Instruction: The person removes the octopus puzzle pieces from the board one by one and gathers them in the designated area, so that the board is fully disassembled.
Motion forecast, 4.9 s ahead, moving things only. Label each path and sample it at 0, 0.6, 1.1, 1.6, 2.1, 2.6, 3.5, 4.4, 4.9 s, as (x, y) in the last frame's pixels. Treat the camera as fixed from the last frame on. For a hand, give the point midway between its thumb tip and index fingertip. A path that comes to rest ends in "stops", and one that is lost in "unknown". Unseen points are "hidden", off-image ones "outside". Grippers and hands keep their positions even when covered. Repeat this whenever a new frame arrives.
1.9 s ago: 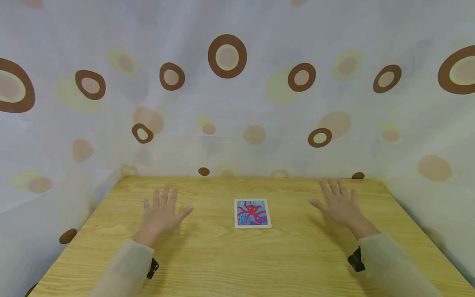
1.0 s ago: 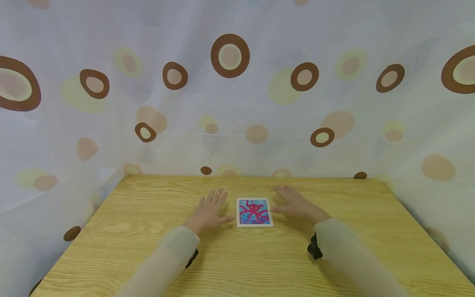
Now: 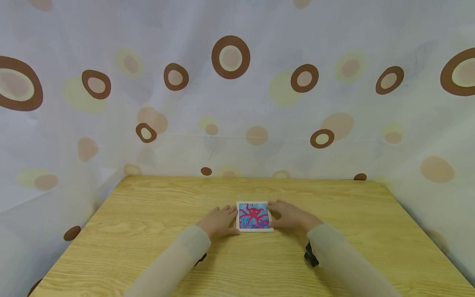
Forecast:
square wooden puzzle board: (255, 216) (257, 241) (257, 246) stops
light blue corner puzzle piece with red tip: (244, 208) (245, 231) (245, 234) (244, 234) (244, 234) (244, 233) (248, 230) (300, 215) (305, 218)
wide blue and red edge puzzle piece: (254, 208) (255, 230) stops
light blue corner puzzle piece with red curve: (263, 208) (266, 230) (267, 233) hidden hidden hidden hidden (266, 233) (266, 233)
blue puzzle piece with red tentacle stripe: (244, 216) (245, 240) (245, 245) stops
red octopus-body puzzle piece: (255, 215) (256, 240) (256, 243) stops
blue and magenta tentacle puzzle piece: (264, 216) (267, 240) (267, 245) hidden hidden hidden hidden (268, 245) (268, 245)
left hand: (245, 218) (244, 243) (244, 247) stops
right hand: (272, 212) (275, 236) (275, 240) (256, 231) (252, 230) (250, 229) (253, 222) (304, 207) (309, 211)

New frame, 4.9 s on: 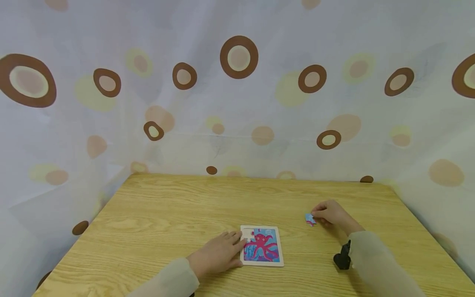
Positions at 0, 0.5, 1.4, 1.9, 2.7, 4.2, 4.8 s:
wide blue and red edge puzzle piece: (260, 233) (260, 233) (260, 233) (259, 233) (260, 231) (290, 214) (333, 212)
right hand: (314, 212) (312, 209) (263, 228) (260, 230) (262, 228) (294, 207) (336, 205)

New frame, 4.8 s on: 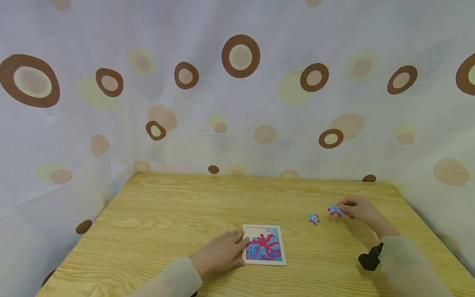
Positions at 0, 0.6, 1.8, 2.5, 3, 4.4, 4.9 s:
wide blue and red edge puzzle piece: (335, 211) (347, 221) hidden (349, 222) stops
light blue corner puzzle piece with red curve: (273, 233) (273, 233) (273, 233) (273, 233) (274, 233) (275, 227) (319, 209)
right hand: (338, 204) (350, 213) (313, 201) (275, 229) (272, 234) (282, 218) (323, 201)

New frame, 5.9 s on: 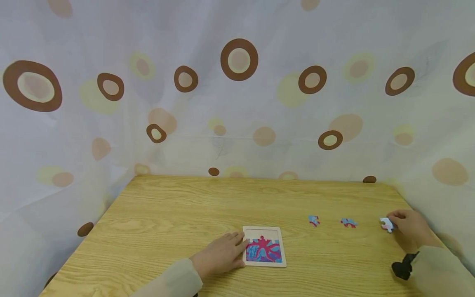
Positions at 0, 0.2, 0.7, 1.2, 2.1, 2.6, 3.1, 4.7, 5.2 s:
blue puzzle piece with red tentacle stripe: (252, 245) (252, 245) (252, 245) (252, 245) (252, 245) (252, 244) (252, 243) (314, 243) (325, 252)
right hand: (388, 213) (389, 214) (389, 212) (350, 196) (267, 232) (259, 240) (260, 236) (317, 234) (326, 243)

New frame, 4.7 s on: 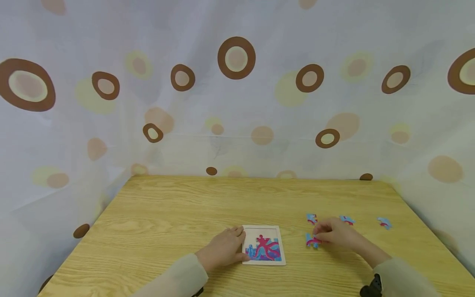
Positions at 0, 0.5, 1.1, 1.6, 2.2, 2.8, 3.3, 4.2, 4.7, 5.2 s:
blue puzzle piece with red tentacle stripe: (312, 241) (323, 250) stops
right hand: (315, 233) (324, 241) (324, 240) (310, 224) (276, 233) (267, 236) (267, 238) (270, 231) stops

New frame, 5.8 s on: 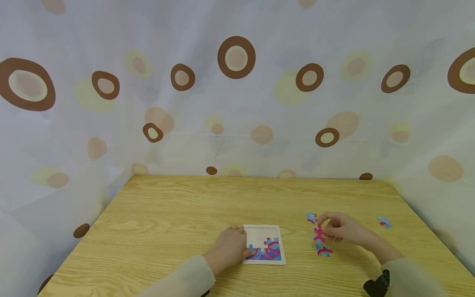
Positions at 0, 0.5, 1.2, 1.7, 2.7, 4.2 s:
red octopus-body puzzle piece: (320, 234) (359, 250) (368, 252) stops
right hand: (322, 225) (360, 238) (365, 240) unknown

